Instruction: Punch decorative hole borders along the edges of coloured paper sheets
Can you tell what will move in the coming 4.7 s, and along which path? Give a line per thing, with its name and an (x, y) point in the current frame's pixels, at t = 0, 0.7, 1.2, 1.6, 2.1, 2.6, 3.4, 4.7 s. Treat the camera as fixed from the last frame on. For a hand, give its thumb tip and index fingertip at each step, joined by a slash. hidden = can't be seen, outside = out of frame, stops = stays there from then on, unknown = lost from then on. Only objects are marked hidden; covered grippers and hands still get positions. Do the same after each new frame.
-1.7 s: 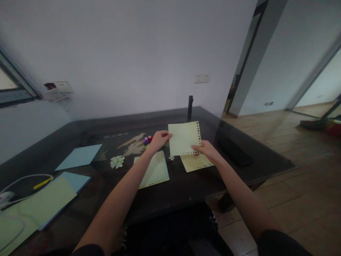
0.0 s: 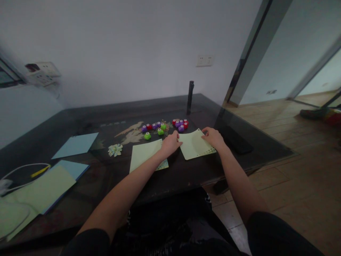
left hand: (181, 143)/(179, 139) (176, 134)/(175, 130) (178, 136)/(179, 131) (172, 133)/(175, 127) (138, 145)/(141, 142) (146, 154)/(144, 142) stops
right hand: (203, 137)/(202, 133) (206, 135)/(203, 132) (204, 135)/(201, 133) (204, 133)/(201, 132) (159, 144)/(157, 140) (157, 152)/(157, 141) (160, 142)/(159, 140) (159, 140)/(156, 141)

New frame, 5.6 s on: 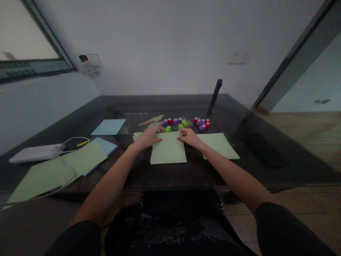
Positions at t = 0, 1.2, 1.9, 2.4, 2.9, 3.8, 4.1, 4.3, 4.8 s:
light green paper sheet with punched border: (168, 146) (174, 124) (173, 125) (173, 125) (172, 124) (160, 115) (161, 115) (170, 116) (175, 113)
small green craft punch: (181, 127) hidden hidden hidden hidden (181, 127) (184, 124) (191, 130) (191, 130)
left hand: (161, 139)/(163, 132) (170, 138)/(170, 140) (170, 141)/(168, 145) (170, 141)/(167, 145) (169, 140)/(166, 144) (166, 130)/(165, 133) (169, 131)/(169, 133) (178, 132)/(179, 133) (181, 131)/(182, 134)
right hand: (178, 139)/(176, 135) (184, 126)/(183, 125) (183, 126)/(183, 125) (184, 126)/(183, 125) (185, 122)/(185, 125) (181, 130)/(180, 126) (183, 127)/(184, 124) (188, 133)/(187, 128) (192, 132)/(190, 128)

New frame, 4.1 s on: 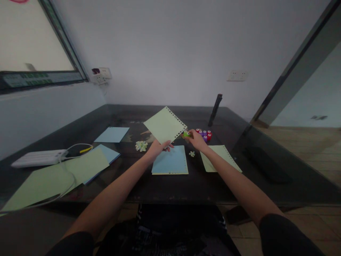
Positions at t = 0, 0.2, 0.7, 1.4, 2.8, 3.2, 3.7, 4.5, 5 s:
light green paper sheet with punched border: (165, 126) (174, 127) (177, 124) (181, 127) (180, 130) stops
small green craft punch: (186, 134) (193, 141) (193, 142) (191, 143) (192, 145) stops
left hand: (172, 142)/(172, 143) (181, 143)/(181, 144) (183, 142)/(184, 145) (187, 146)/(186, 150) (189, 149)/(187, 153) stops
right hand: (185, 138)/(186, 135) (190, 145)/(189, 139) (194, 143)/(193, 139) (192, 145)/(192, 143) (191, 148)/(191, 144) stops

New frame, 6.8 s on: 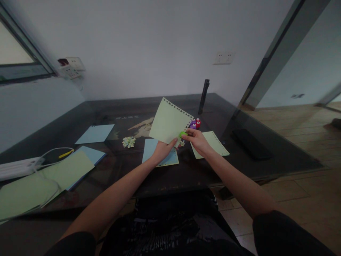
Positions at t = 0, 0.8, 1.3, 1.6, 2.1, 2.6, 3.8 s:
small green craft punch: (183, 134) (181, 134) (184, 132) (185, 132) (184, 134) (183, 134) (208, 112)
left hand: (177, 139)/(178, 137) (173, 137)/(176, 139) (172, 135)/(174, 138) (171, 135)/(174, 139) (172, 136)/(175, 137) (172, 136)/(175, 137) (171, 138)/(170, 137)
right hand: (180, 136)/(182, 133) (180, 136)/(180, 132) (186, 128)/(182, 133) (186, 127)/(183, 133) (184, 131)/(184, 134) (183, 133)/(183, 135) (205, 114)/(206, 111)

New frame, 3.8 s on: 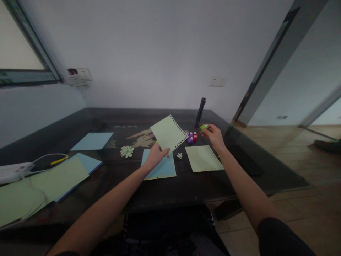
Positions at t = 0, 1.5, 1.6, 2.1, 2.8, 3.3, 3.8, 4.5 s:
light green paper sheet with punched border: (169, 134) (182, 141) (181, 142) (184, 140) (206, 154) (205, 158) stops
small green craft punch: (204, 127) hidden hidden hidden (200, 139) stops
left hand: (169, 150)/(168, 149) (169, 145)/(168, 146) (167, 144)/(166, 146) (169, 141)/(163, 139) (188, 153)/(188, 151) (187, 155)/(188, 153) (188, 156)/(189, 154) (188, 156)/(189, 155)
right hand: (201, 129)/(203, 126) (191, 143)/(192, 142) (191, 143)/(191, 142) (194, 139)/(196, 138) (213, 152)/(213, 147) (212, 156)/(212, 150) (213, 156)/(211, 152) (213, 157)/(211, 154)

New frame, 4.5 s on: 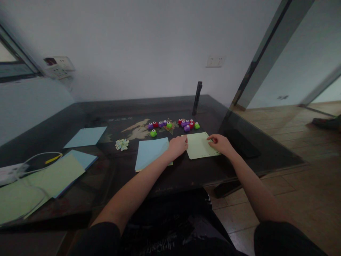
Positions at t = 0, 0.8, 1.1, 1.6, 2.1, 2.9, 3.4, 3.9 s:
light blue paper sheet with punched border: (152, 153) (152, 153) (152, 153) (152, 153) (152, 153) (153, 153) (153, 146) (160, 134)
left hand: (185, 144)/(187, 143) (196, 159)/(196, 151) (195, 159)/(197, 152) (157, 141)/(158, 137) (153, 152)/(151, 138) (153, 152)/(150, 139) (148, 137)/(144, 130) (150, 139)/(152, 141)
right hand: (210, 143)/(208, 141) (213, 139)/(211, 139) (212, 140)/(210, 139) (190, 135)/(187, 134) (164, 146)/(163, 137) (165, 143)/(166, 140) (166, 134)/(169, 136) (173, 124)/(175, 125)

